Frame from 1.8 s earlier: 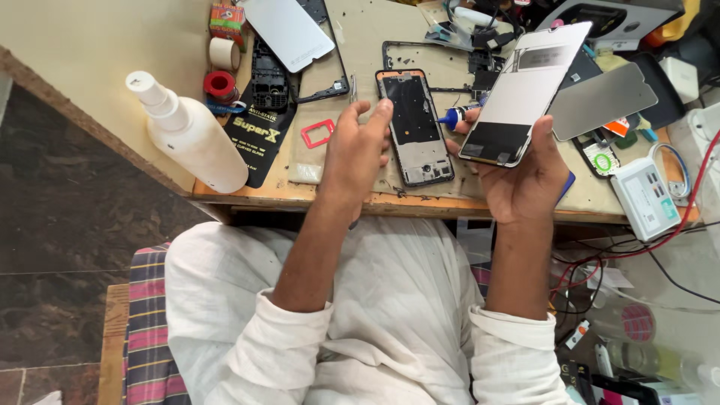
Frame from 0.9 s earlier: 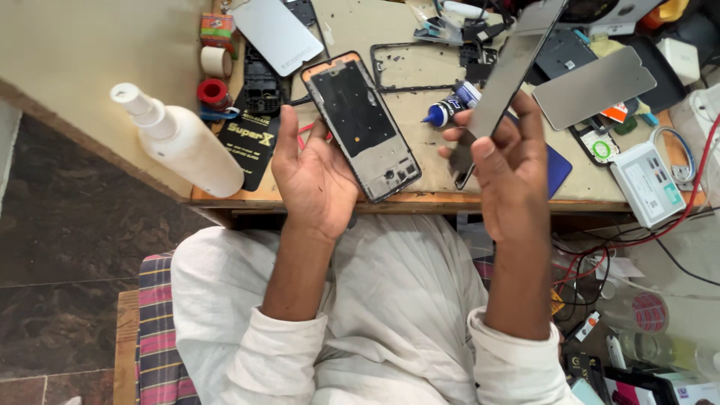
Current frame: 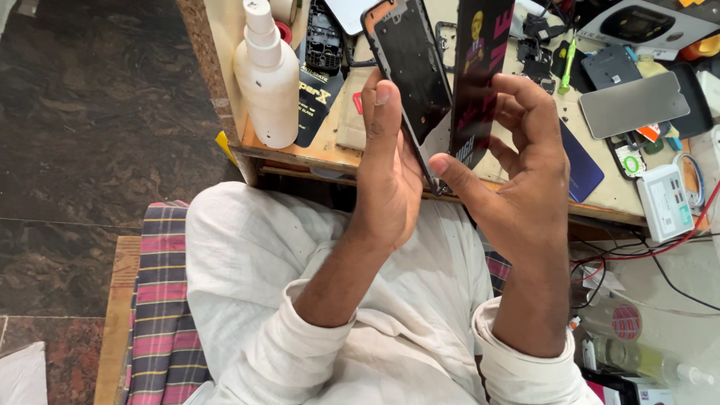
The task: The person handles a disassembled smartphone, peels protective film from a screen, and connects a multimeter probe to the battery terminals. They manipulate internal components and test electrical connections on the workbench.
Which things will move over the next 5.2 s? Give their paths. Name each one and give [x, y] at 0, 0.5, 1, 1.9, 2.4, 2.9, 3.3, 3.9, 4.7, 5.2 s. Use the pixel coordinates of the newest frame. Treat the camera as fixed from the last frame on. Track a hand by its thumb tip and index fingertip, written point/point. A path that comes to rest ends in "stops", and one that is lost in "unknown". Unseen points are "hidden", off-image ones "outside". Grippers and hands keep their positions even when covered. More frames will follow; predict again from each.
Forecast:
open smartphone chassis with battery: [414, 84] [401, 76] [395, 73] [404, 112] [409, 122] [409, 127] [410, 140] hidden hidden hidden
replacement screen with black ACTIVE film: [478, 79] [458, 91] [434, 94] [429, 114] [431, 117] [430, 126] [431, 134] [394, 159] [423, 204] [448, 214]
left hand: [377, 93]/[397, 56] [386, 99]/[405, 63] [389, 117]/[410, 80] [424, 155]/[403, 97] [430, 142]/[419, 89] [435, 148]/[418, 98] [422, 156]/[417, 116] [394, 141]/[392, 104] [426, 219]/[422, 188] [451, 223]/[450, 195]
right hand: [429, 159]/[494, 89] [422, 169]/[481, 97] [417, 183]/[464, 103] [419, 198]/[449, 122] [424, 206]/[446, 131] [428, 216]/[446, 142] [426, 222]/[445, 148] [443, 230]/[435, 222] [472, 167]/[473, 153] [454, 189]/[459, 154]

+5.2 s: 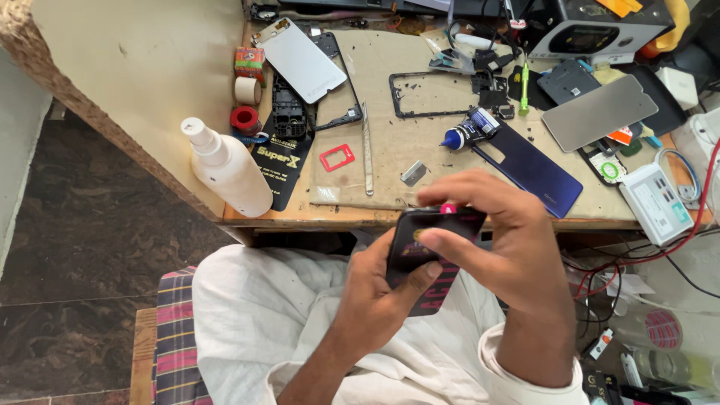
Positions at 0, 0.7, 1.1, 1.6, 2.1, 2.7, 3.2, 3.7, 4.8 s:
open smartphone chassis with battery: hidden hidden [480, 228] [449, 235] [443, 270] [419, 282] [414, 257] hidden hidden
replacement screen with black ACTIVE film: [433, 259] [458, 235] [481, 242] [451, 256] [444, 276] [419, 286] [415, 276] [405, 231] [353, 263]
left hand: [438, 266]/[435, 237] [396, 276]/[395, 244] [410, 289]/[386, 227] [373, 276]/[365, 270] [402, 308]/[373, 271] [400, 296]/[390, 279] [378, 273]/[373, 259] [363, 249]/[365, 244] [344, 242]/[348, 234]
right hand: [432, 236]/[432, 202] [533, 195]/[531, 185] [568, 206]/[558, 201] [534, 220]/[525, 213] [526, 265]/[521, 249] [485, 279]/[490, 259] [471, 242]/[467, 236] [422, 241]/[418, 245] [397, 303]/[404, 289]

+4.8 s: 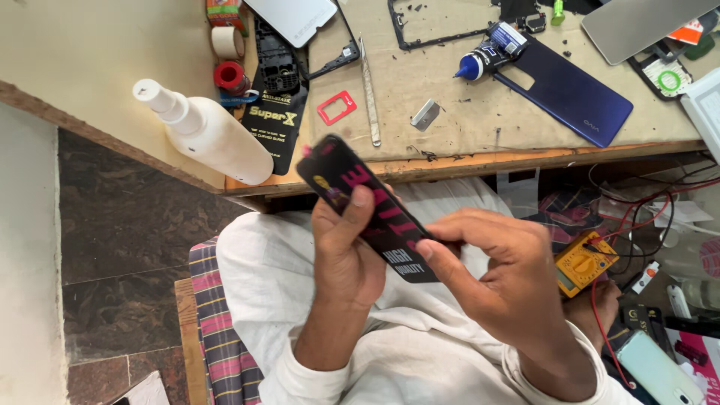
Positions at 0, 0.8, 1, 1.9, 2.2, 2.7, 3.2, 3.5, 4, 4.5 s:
replacement screen with black ACTIVE film: [371, 211] [371, 217] [392, 228] [429, 239] [425, 212] [439, 161] [474, 148] [473, 120] [445, 142] [449, 143]
left hand: [360, 192]/[363, 182] [358, 198]/[351, 186] [407, 220]/[392, 200] [401, 206]/[409, 192] [396, 167]/[405, 151] [414, 209]/[407, 208] [116, 262]/[61, 230] [378, 202]/[373, 184] [422, 207]/[423, 202] [423, 211]/[427, 208]
right hand: [420, 248]/[427, 233] [443, 271]/[441, 247] [447, 249]/[448, 199] [464, 203]/[455, 171] [436, 219]/[420, 195] [450, 180]/[441, 162] [472, 170]/[470, 147] [472, 144]/[471, 121] [446, 158]/[441, 148] [446, 167]/[440, 157]

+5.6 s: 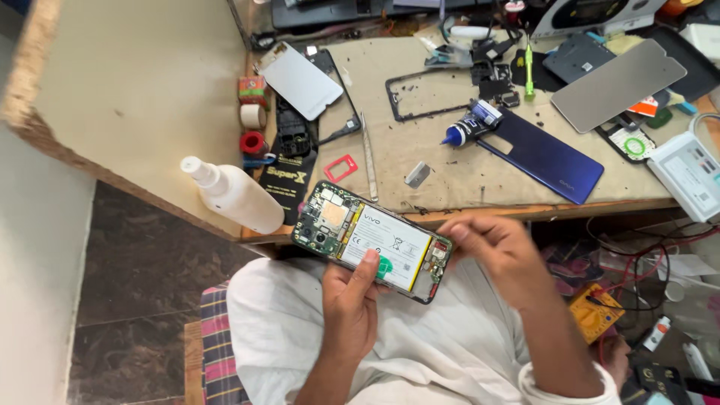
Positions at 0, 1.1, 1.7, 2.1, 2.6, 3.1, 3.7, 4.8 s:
open smartphone chassis with battery: [374, 241] [376, 258] [376, 262] [377, 265] [373, 280] [399, 301] [465, 318] [483, 366]
left hand: [368, 255]/[377, 243] [401, 293]/[407, 302] [403, 303]/[410, 312] [405, 310]/[415, 314] [399, 331]/[406, 330] [355, 386]/[368, 350] [421, 324]/[419, 296] [438, 383]/[434, 345]
right hand: [455, 227]/[440, 229] [462, 288]/[434, 275] [464, 296]/[435, 276] [458, 303]/[431, 280] [456, 305]/[429, 292] [462, 282]/[448, 260] [440, 324]/[442, 299] [448, 383]/[454, 340]

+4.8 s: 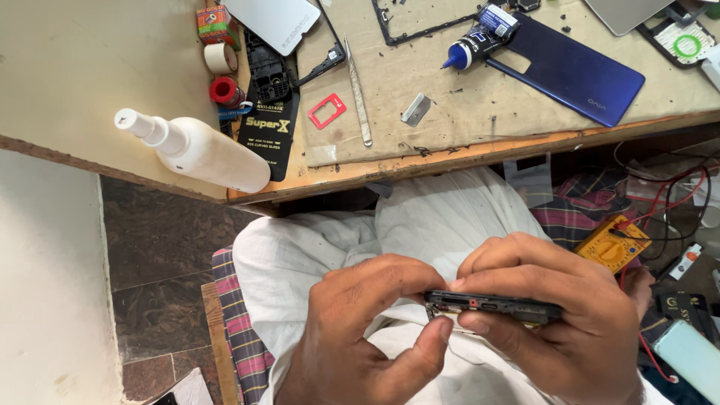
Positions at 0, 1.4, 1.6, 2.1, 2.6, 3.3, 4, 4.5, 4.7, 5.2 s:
open smartphone chassis with battery: [493, 308] [502, 340] [500, 325] [498, 320] [505, 341] [506, 355] [501, 312] [478, 298] [466, 286] [456, 231]
left hand: [444, 328]/[438, 289] [448, 350]/[448, 323] [446, 339]/[445, 312] [461, 338]/[456, 300] [462, 350]/[458, 309] [456, 364]/[463, 329] [451, 328]/[457, 299] [437, 294]/[434, 279] [431, 264]/[423, 262] [405, 199]/[410, 193]
right hand: [455, 326]/[461, 283] [469, 363]/[473, 315] [466, 348]/[467, 303] [464, 340]/[468, 291] [465, 350]/[474, 304] [468, 374]/[473, 317] [472, 333]/[472, 289] [462, 291]/[463, 269] [455, 265]/[456, 250] [458, 242]/[448, 226]

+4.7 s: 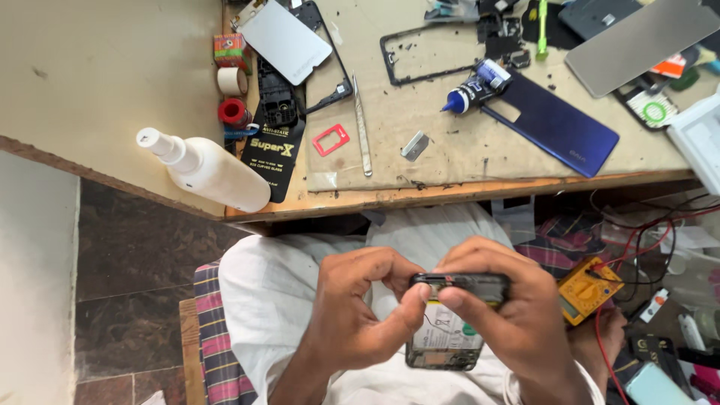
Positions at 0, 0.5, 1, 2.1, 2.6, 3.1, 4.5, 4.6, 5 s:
open smartphone chassis with battery: [452, 317] [443, 263] [451, 261] [451, 230] [453, 220] [465, 163] [497, 174] stops
left hand: [420, 293]/[412, 291] [397, 228]/[402, 222] [400, 225]/[409, 221] [407, 204]/[408, 180] [412, 183]/[413, 159] [413, 185]/[408, 169] [444, 222]/[431, 206] [444, 223]/[430, 205] [442, 225]/[436, 196]
right hand: [443, 296]/[444, 282] [444, 273]/[435, 257] [452, 270]/[439, 245] [456, 244]/[448, 212] [454, 235]/[447, 202] [468, 175]/[447, 109] [467, 234]/[460, 214] stops

